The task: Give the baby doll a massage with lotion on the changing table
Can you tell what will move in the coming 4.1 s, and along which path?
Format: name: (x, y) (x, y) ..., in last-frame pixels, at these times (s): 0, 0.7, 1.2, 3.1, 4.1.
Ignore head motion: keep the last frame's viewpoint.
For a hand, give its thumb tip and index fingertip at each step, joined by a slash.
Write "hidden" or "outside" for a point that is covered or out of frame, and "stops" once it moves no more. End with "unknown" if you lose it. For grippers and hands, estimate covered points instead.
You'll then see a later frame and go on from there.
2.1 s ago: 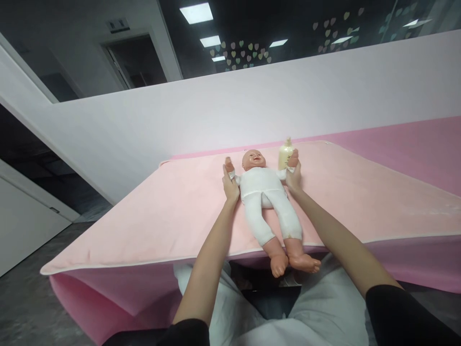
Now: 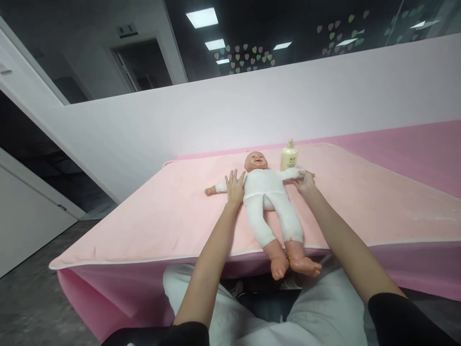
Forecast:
left hand: (239, 185)/(243, 172) (239, 183)/(235, 190) unknown
right hand: (298, 174)/(300, 170) (289, 171)/(289, 164) (279, 175)/(277, 167) (281, 180)/(278, 178) (280, 182)/(277, 178)

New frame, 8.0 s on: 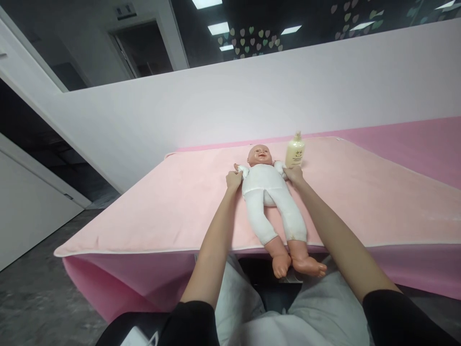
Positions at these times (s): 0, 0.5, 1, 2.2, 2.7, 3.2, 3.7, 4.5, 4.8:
right hand: (283, 170)/(285, 172) (286, 170)/(285, 167) (286, 176)/(285, 171) (285, 169)/(284, 168) (282, 169)/(285, 173) (286, 169)/(285, 166) (285, 175)/(283, 170) (292, 176)/(288, 175) (287, 175)/(286, 171)

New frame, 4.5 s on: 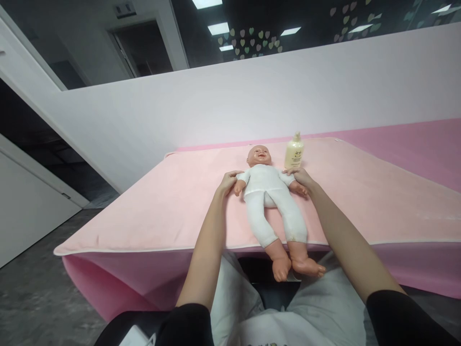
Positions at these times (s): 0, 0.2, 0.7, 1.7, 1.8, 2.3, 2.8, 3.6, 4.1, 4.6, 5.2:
left hand: (240, 181)/(244, 174) (243, 177)/(245, 175) (243, 168)/(243, 176) (244, 170)/(238, 172) (244, 170)/(238, 173) (246, 170)/(244, 175) (246, 179)/(248, 173) (240, 180)/(243, 177) (244, 169)/(245, 171) stops
right hand: (290, 177)/(287, 175) (286, 175)/(285, 171) (285, 174)/(283, 168) (280, 169)/(284, 172) (280, 169)/(284, 172) (282, 170)/(282, 167) (287, 177)/(283, 171) (288, 175)/(284, 172) (284, 174)/(281, 168) (281, 169)/(281, 169) (279, 169)/(283, 172)

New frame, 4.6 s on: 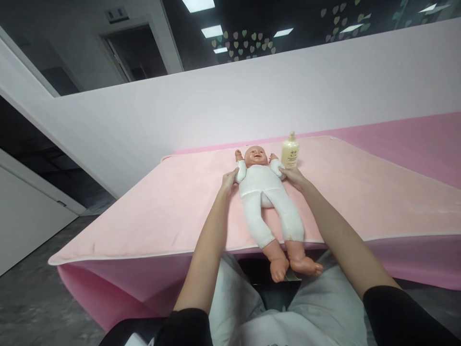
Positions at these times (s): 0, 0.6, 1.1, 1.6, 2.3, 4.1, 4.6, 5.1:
left hand: (239, 168)/(239, 173) (238, 171)/(237, 177) (237, 169)/(238, 176) (241, 181)/(243, 175) unknown
right hand: (277, 169)/(277, 169) (275, 169)/(280, 171) (276, 169)/(277, 170) (280, 179)/(276, 172) (281, 177)/(279, 172) (280, 169)/(279, 164) (281, 177)/(279, 174) (280, 173)/(277, 168)

